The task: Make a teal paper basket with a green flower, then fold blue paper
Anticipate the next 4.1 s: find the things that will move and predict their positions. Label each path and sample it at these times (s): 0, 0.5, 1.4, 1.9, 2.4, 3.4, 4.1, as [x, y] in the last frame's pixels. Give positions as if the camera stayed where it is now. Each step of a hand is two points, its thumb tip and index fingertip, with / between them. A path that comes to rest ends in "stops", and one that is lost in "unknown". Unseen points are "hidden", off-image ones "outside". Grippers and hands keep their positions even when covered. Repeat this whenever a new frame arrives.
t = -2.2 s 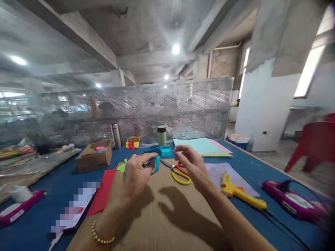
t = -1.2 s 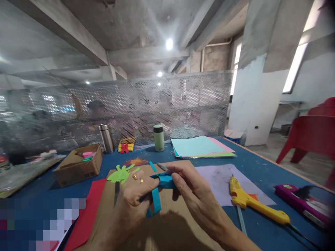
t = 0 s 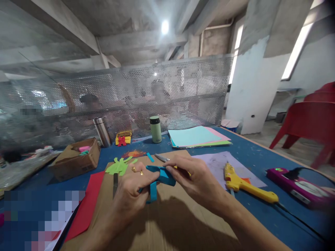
teal paper basket: [158, 178] [159, 178] [158, 182] [159, 182] [151, 181] [154, 174] [159, 183]
left hand: [151, 176]/[164, 183] [155, 177]/[170, 179] [154, 178]/[165, 181] [157, 180]/[167, 181] [157, 173]/[160, 166] [150, 174]/[157, 170] [157, 180]/[156, 172]
right hand: [168, 168]/[164, 172] [165, 175]/[161, 172] [165, 172]/[169, 181] [164, 166]/[164, 174] [159, 176]/[156, 171] [163, 163]/[161, 160] [204, 186]/[194, 186]

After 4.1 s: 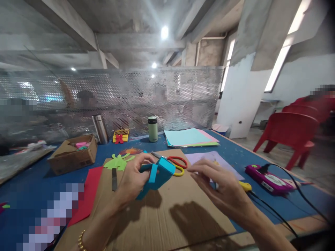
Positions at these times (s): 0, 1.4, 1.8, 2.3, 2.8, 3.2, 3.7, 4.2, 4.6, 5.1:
teal paper basket: [158, 173] [160, 173] [161, 174] [160, 175] [160, 175] [159, 177] [160, 176] [159, 178] [159, 183] [158, 184]
yellow hot glue gun: [242, 186] [214, 174] [197, 181] [194, 184] [197, 183] [225, 178] [225, 175] [223, 179] stops
left hand: [156, 170]/[155, 164] [155, 172]/[159, 173] [156, 173]/[159, 176] [156, 174]/[160, 177] [155, 173]/[160, 174] [161, 172]/[161, 170] [161, 173]/[159, 170] [164, 175]/[161, 172] stops
right hand: [195, 173]/[187, 174] [218, 183]/[207, 188] [203, 191]/[197, 194] [201, 195]/[193, 189] [203, 196]/[198, 197] [227, 192]/[220, 190] [224, 180]/[226, 178] [167, 173]/[168, 172] [168, 172]/[170, 170] [167, 172]/[169, 167]

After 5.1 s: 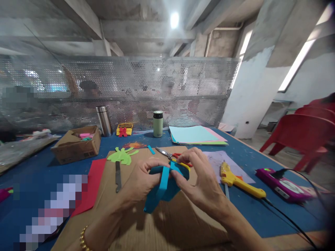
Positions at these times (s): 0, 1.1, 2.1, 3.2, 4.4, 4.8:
teal paper basket: [166, 183] [160, 176] [170, 157] [168, 169] [165, 171] [165, 170]
left hand: [173, 175]/[170, 172] [163, 159]/[157, 151] [163, 162]/[156, 143] [163, 165]/[167, 170] [164, 168]/[166, 173] [158, 167]/[155, 180]
right hand: [176, 171]/[178, 166] [182, 165]/[179, 153] [177, 169]/[174, 151] [177, 178]/[171, 158] [181, 173]/[174, 165] [180, 173]/[174, 165]

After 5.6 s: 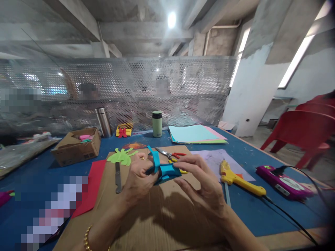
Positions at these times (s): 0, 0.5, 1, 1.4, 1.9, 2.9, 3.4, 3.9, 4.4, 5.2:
teal paper basket: [165, 171] [161, 175] [160, 182] [160, 180] [158, 181] [155, 187] [160, 166] [164, 169] [165, 166] [164, 165]
left hand: [161, 167]/[151, 181] [160, 166]/[153, 178] [168, 175]/[160, 178] [168, 172]/[157, 176] [163, 172]/[152, 176] [163, 178]/[151, 181] [165, 164]/[161, 172] [164, 167]/[162, 177] [161, 165]/[165, 155] [171, 166]/[173, 164]
right hand: [178, 177]/[174, 165] [180, 173]/[173, 166] [172, 181]/[163, 169] [173, 181]/[167, 168] [172, 181]/[164, 171] [170, 184]/[160, 174] [183, 169]/[177, 168] [174, 170]/[175, 171] [178, 167]/[181, 172] [172, 173]/[173, 166]

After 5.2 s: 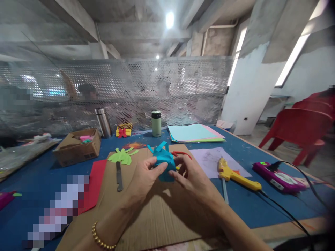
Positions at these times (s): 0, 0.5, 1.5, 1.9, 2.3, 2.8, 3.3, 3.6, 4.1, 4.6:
teal paper basket: [164, 163] [164, 163] [165, 165] [163, 163] [164, 161] [167, 162] [168, 161] [168, 161] [165, 165] [161, 170]
left hand: [170, 163]/[172, 162] [169, 161]/[171, 163] [166, 162]/[165, 166] [169, 164]/[171, 169] [169, 165]/[173, 173] [173, 165]/[175, 171] [169, 166]/[171, 164] [167, 167]/[169, 161] [164, 164]/[168, 159] [154, 161]/[158, 153]
right hand: [171, 171]/[172, 163] [172, 169]/[170, 162] [177, 171]/[171, 173] [177, 168]/[170, 167] [174, 169]/[168, 165] [178, 162]/[174, 160] [174, 166]/[173, 170] [175, 166]/[173, 170] [172, 169]/[168, 169] [172, 171]/[171, 176]

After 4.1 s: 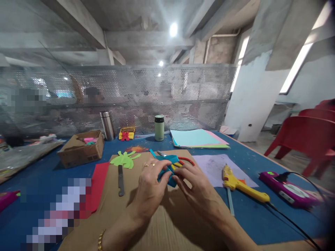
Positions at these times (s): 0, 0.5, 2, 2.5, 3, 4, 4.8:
teal paper basket: [168, 172] [164, 176] hidden [165, 175] [166, 177] [168, 181] [169, 180]
yellow hot glue gun: [240, 186] [240, 186] [237, 182] [235, 182] [209, 188] [202, 190] [204, 189]
left hand: [167, 170]/[172, 165] [157, 166]/[161, 159] unknown
right hand: [175, 175]/[171, 176] [176, 178]/[174, 183] [234, 176]/[230, 172] [234, 185]/[236, 184] [222, 200]/[206, 187] [211, 203]/[208, 203] [215, 203]/[212, 203]

